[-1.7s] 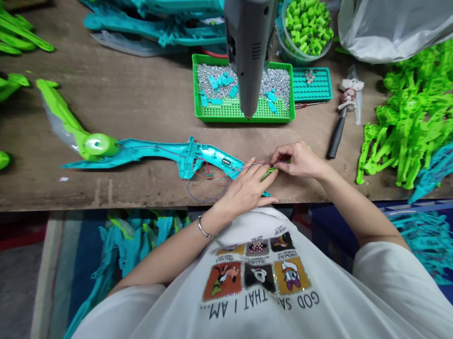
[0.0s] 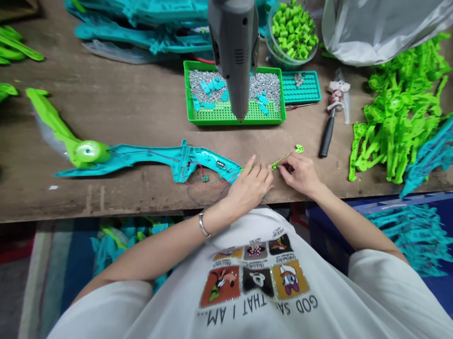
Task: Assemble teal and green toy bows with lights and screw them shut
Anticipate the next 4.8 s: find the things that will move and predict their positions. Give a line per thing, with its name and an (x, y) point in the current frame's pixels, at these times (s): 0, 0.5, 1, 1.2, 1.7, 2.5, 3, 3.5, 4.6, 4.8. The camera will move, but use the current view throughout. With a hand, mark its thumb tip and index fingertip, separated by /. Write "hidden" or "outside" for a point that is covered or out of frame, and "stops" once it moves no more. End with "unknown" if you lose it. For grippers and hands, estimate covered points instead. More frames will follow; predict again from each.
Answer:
left hand: (271, 184)/(273, 168) (266, 183)/(274, 177) (265, 181)/(278, 178) (265, 181)/(278, 178) (267, 181)/(275, 179) (269, 180)/(274, 178) (267, 180)/(273, 179) (266, 180)/(273, 178) (258, 167)/(257, 169) (264, 168)/(265, 168)
right hand: (281, 165)/(279, 168) (292, 160)/(290, 161) (293, 160)/(289, 162) (292, 159)/(289, 159) (291, 158)/(288, 158) (292, 156)/(287, 155) (292, 159)/(291, 154) (291, 167)/(284, 160) (272, 169)/(269, 163) (274, 169)/(269, 162)

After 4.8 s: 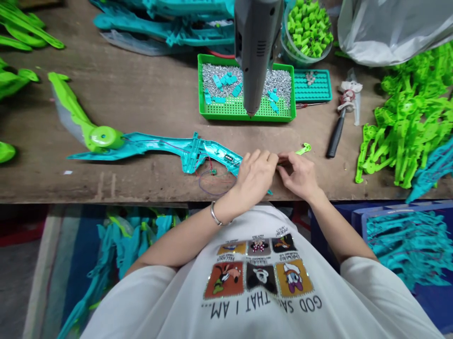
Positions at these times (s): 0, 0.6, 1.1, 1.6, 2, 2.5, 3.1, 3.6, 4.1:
green bow limb inner half: (283, 163) (275, 166) (272, 167) (272, 168) (281, 163) stops
left hand: (272, 165)/(273, 165) (264, 175)/(265, 176) (260, 166)/(258, 169) (260, 166)/(257, 168) (259, 166)/(257, 169) (255, 178)/(258, 176) (243, 162)/(240, 163) (241, 164)/(240, 164) (232, 157)/(233, 159)
right hand: (281, 167)/(277, 159) (277, 164)/(273, 165) (277, 164)/(273, 165) (278, 164)/(274, 165) (273, 171)/(264, 170) (271, 170)/(263, 169) (271, 170)/(260, 169) (260, 176)/(252, 170) (254, 176)/(242, 166)

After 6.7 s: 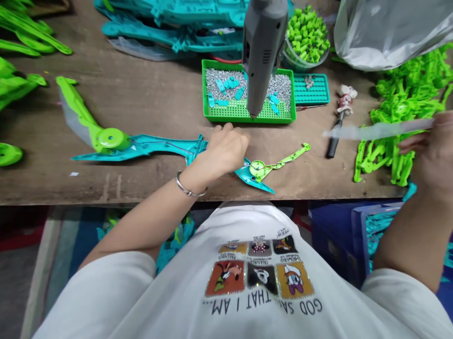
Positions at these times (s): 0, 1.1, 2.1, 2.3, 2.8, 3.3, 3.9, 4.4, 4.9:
green bow limb inner half: (282, 163) (282, 163) (288, 157) (283, 161) stops
translucent blade insert: (379, 131) (282, 169) (290, 164) (287, 166) stops
green bow limb half with round hub: hidden hidden hidden hidden hidden (363, 82) (355, 82) (358, 80) (360, 142)
left hand: (238, 151)/(242, 148) (241, 154)/(244, 160) (264, 182)/(280, 171) (264, 181)/(280, 171) (264, 186)/(273, 176) (284, 189)/(286, 188) (272, 181)/(275, 181) (270, 182)/(275, 179) (264, 175)/(267, 172)
right hand: (426, 120)/(416, 121) (296, 154)/(304, 154) (309, 135)/(316, 145) (363, 99)/(365, 102) (404, 77)/(423, 67) (361, 110)/(363, 96) (362, 91)/(360, 89) (357, 95)/(356, 88) (388, 117)/(377, 104)

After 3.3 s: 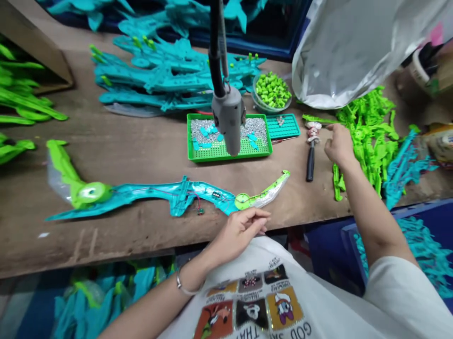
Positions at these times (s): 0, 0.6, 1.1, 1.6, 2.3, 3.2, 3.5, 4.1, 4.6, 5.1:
green bow limb half with round hub: (320, 121) (317, 118) (317, 117) (330, 168) stops
green bow limb cover: hidden hidden hidden hidden hidden (274, 199) (270, 188) stops
left hand: (268, 220)/(272, 219) (255, 215)/(259, 213) (254, 215)/(259, 210) (247, 209)/(251, 204) (233, 215)/(236, 208) (256, 220)/(263, 203) (256, 209)/(261, 192) (257, 205)/(259, 191) (260, 210)/(261, 189) (260, 211)/(261, 190)
right hand: (328, 137)/(326, 127) (326, 121)/(324, 120) (323, 125)/(321, 120) (350, 141)/(340, 132) (369, 110)/(372, 108) (293, 177)/(296, 172) (287, 171)/(290, 168) (284, 173)/(287, 170) (283, 173)/(287, 172) (277, 181)/(278, 181)

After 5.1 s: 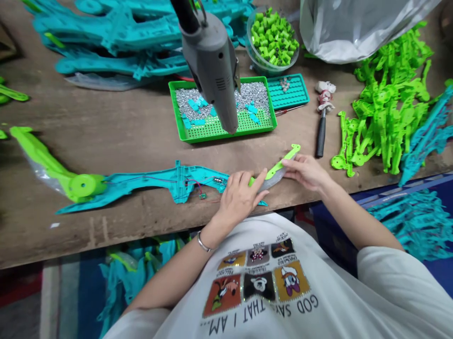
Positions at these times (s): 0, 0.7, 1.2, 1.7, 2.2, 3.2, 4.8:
teal toy bow body: (176, 181) (166, 180) (162, 176) (164, 173) (142, 167) (146, 175) (146, 175)
translucent blade insert: (275, 178) (274, 180) (275, 174) (275, 171) (250, 180) (248, 174) (248, 174)
green bow limb cover: (275, 169) (276, 170) (276, 164) (273, 162) (247, 174) (236, 173) (236, 173)
gray electric screwdriver: (214, 72) (214, 72) (214, 72) (214, 72) (214, 72) (211, 81) (218, 53)
left hand: (266, 192)/(265, 170) (254, 191)/(253, 183) (249, 185)/(250, 177) (246, 183)/(247, 178) (224, 189)/(229, 183) (234, 131)/(229, 116) (232, 196)/(215, 167)
right hand: (283, 160)/(284, 159) (275, 171)/(279, 162) (264, 171)/(269, 164) (244, 188)/(247, 181) (273, 139)/(272, 146) (226, 122)/(219, 112) (215, 74)/(222, 84)

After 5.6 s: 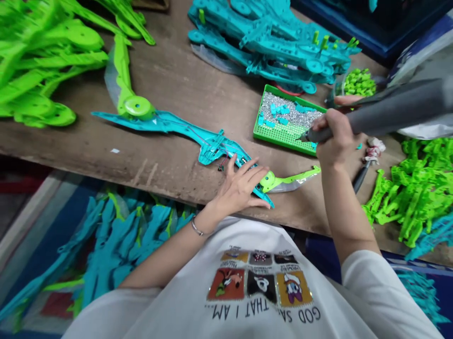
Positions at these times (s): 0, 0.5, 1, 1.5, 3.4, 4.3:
gray electric screwdriver: (382, 113) (356, 136) (314, 173) (354, 109) (360, 153) (370, 104)
left hand: (271, 208)/(271, 170) (270, 206)/(270, 173) (270, 204)/(269, 172) (273, 207)/(272, 173) (281, 191)/(283, 179) (280, 191)/(283, 179)

